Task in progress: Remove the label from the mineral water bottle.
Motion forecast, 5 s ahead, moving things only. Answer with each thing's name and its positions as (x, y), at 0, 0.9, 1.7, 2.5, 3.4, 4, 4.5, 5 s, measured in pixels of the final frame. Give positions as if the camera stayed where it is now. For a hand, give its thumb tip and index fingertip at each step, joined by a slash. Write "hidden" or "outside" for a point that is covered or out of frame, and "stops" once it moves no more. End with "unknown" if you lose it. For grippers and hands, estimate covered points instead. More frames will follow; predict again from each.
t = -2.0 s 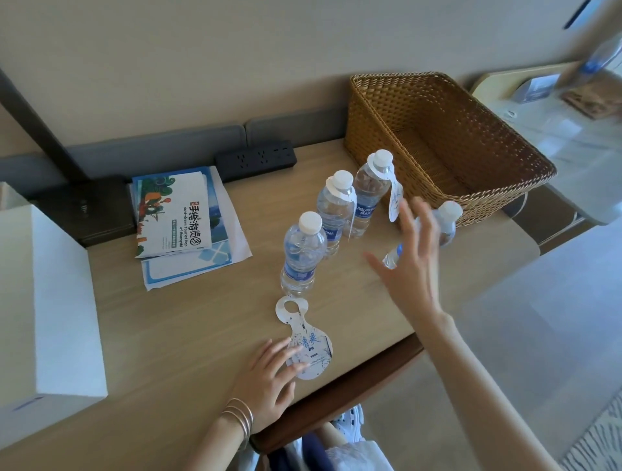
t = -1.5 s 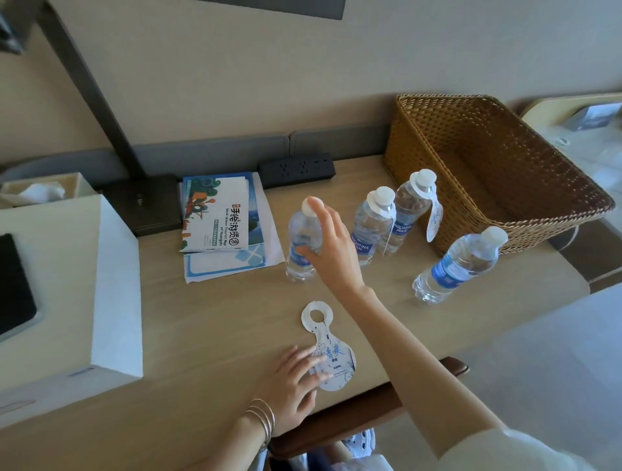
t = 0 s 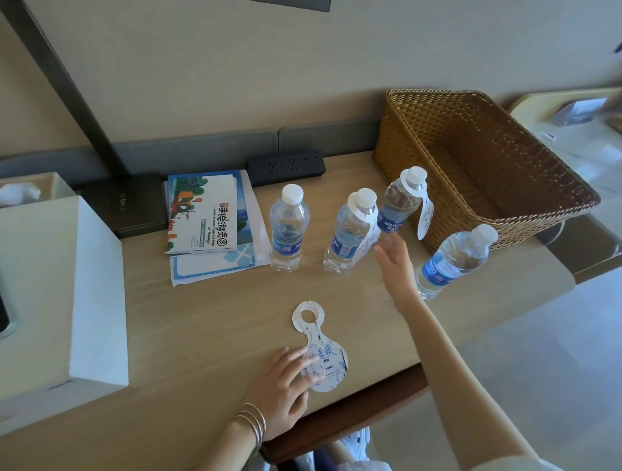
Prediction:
white paper bottle neck tag: (367, 236) (362, 235) (337, 333) (332, 335) stops
white paper bottle neck tag: (425, 210) (425, 210) (425, 210) (425, 210) (431, 207) (405, 215) (397, 212) (420, 165)
left hand: (304, 393)/(321, 379) (303, 392)/(321, 379) (304, 398)/(314, 374) (322, 376)/(332, 353) stops
right hand: (373, 244)/(384, 231) (376, 250)/(383, 252) (354, 344)/(354, 339) (388, 271)/(403, 252) (401, 241)/(409, 231) (407, 212)/(427, 200) (400, 231)/(407, 229) (427, 191)/(429, 182)

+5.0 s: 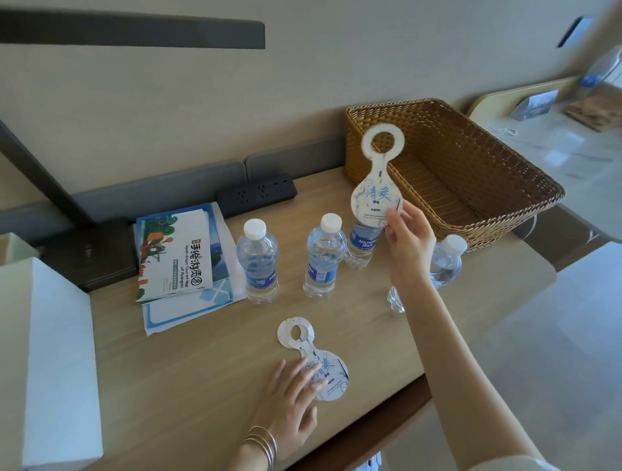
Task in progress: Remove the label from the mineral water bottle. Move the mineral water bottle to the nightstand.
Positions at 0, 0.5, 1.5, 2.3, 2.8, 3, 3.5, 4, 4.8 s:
clear water bottle with blue label: (259, 262) (259, 262) (259, 262) (259, 262) (262, 261) (263, 294) (274, 315) (267, 348) (278, 349)
white paper bottle neck tag: (319, 364) (319, 364) (221, 392) (196, 402) stops
white paper bottle neck tag: (321, 363) (321, 363) (222, 392) (198, 400) stops
white paper bottle neck tag: (377, 186) (336, 368) (222, 392) (200, 399) stops
left hand: (313, 414)/(325, 386) (299, 394)/(304, 372) (217, 440)/(227, 420) (283, 301)/(248, 277) (272, 284)/(249, 269) (273, 321)/(247, 304) (301, 333)/(267, 305) (291, 354)/(265, 350) (301, 367)/(282, 319)
right hand: (390, 209)/(392, 200) (349, 378)/(354, 367) (305, 393)/(291, 373) (330, 394)/(334, 369) (331, 394)/(334, 371) (330, 394)/(333, 371) (334, 403)/(332, 373) (341, 405)/(334, 376) (322, 323)/(332, 282)

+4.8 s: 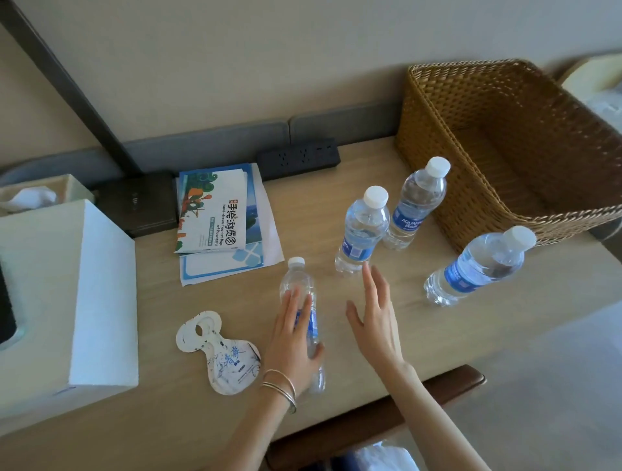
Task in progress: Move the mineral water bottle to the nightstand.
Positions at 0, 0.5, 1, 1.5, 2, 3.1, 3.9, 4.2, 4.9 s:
clear water bottle with blue label: (302, 320) (305, 324) (296, 336) (299, 327) (342, 313) outside outside outside outside
clear water bottle with blue label: (362, 232) (330, 208) (373, 342) (366, 321) (435, 334) outside outside outside outside
left hand: (323, 341)/(310, 291) (317, 345)/(316, 293) (297, 365)/(313, 311) (305, 344)/(286, 294) (351, 347)/(332, 296) outside outside outside outside
right hand: (350, 301)/(367, 262) (330, 241)/(344, 207) (380, 359)/(383, 326) (352, 338)/(383, 297) (425, 353)/(463, 298) outside outside outside outside

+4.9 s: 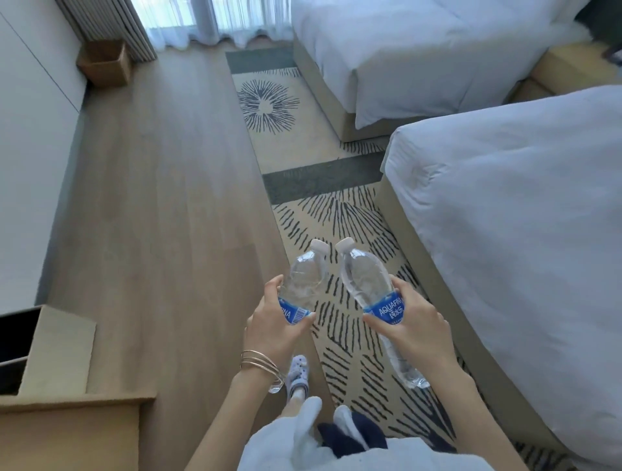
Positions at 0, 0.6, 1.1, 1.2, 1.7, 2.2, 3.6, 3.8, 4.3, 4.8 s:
clear water bottle with blue label: (298, 299) (315, 174) (342, 91) (343, 86) (345, 43) (372, 22) outside outside outside outside
clear water bottle with blue label: (380, 301) (372, 164) (390, 79) (391, 74) (383, 31) (405, 16) outside outside outside outside
left hand: (317, 311)/(284, 274) (328, 182)/(308, 160) (352, 98)/(335, 82) (353, 93)/(336, 78) (351, 50)/(341, 37) (376, 26)/(372, 15) outside outside outside outside
right hand: (361, 316)/(387, 278) (359, 180)/(379, 163) (380, 94)/(394, 83) (380, 89)/(394, 80) (374, 45)/(390, 39) (395, 28)/(411, 26) outside/(501, 0) outside/(518, 3) outside outside

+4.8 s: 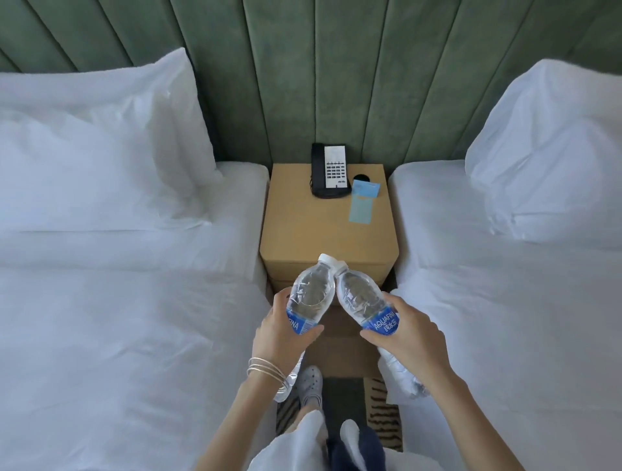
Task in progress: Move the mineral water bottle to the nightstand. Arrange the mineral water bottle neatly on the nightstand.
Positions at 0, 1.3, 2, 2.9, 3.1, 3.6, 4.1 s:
clear water bottle with blue label: (305, 311) (314, 233) (309, 224) (313, 200) stops
clear water bottle with blue label: (375, 315) (347, 231) (348, 215) (338, 208) stops
left hand: (324, 324)/(295, 290) (325, 241)/(308, 229) (322, 239)/(301, 227) (319, 227)/(303, 218) (324, 241)/(315, 228) (323, 265)/(319, 252) (331, 278)/(328, 273)
right hand: (358, 331)/(376, 297) (335, 250)/(353, 230) (336, 246)/(353, 231) (330, 247)/(334, 231) (331, 250)/(334, 234) (337, 266)/(342, 253) (363, 275)/(364, 271)

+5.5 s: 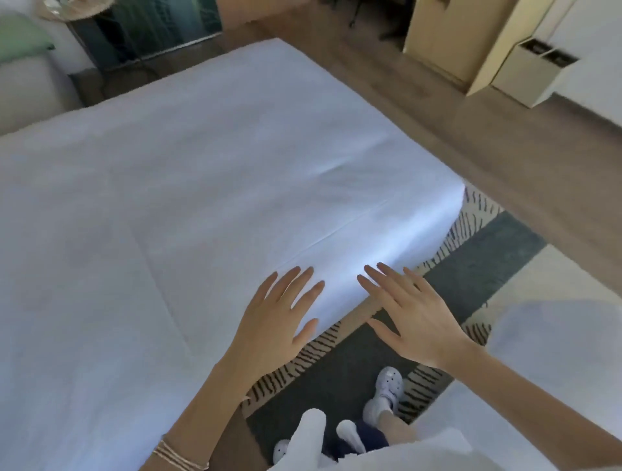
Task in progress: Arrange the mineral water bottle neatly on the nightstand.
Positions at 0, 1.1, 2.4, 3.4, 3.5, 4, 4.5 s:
left hand: (320, 311)/(317, 285) (582, 105)/(595, 95) outside outside outside outside outside
right hand: (369, 319)/(362, 281) (621, 126)/outside outside outside outside outside outside

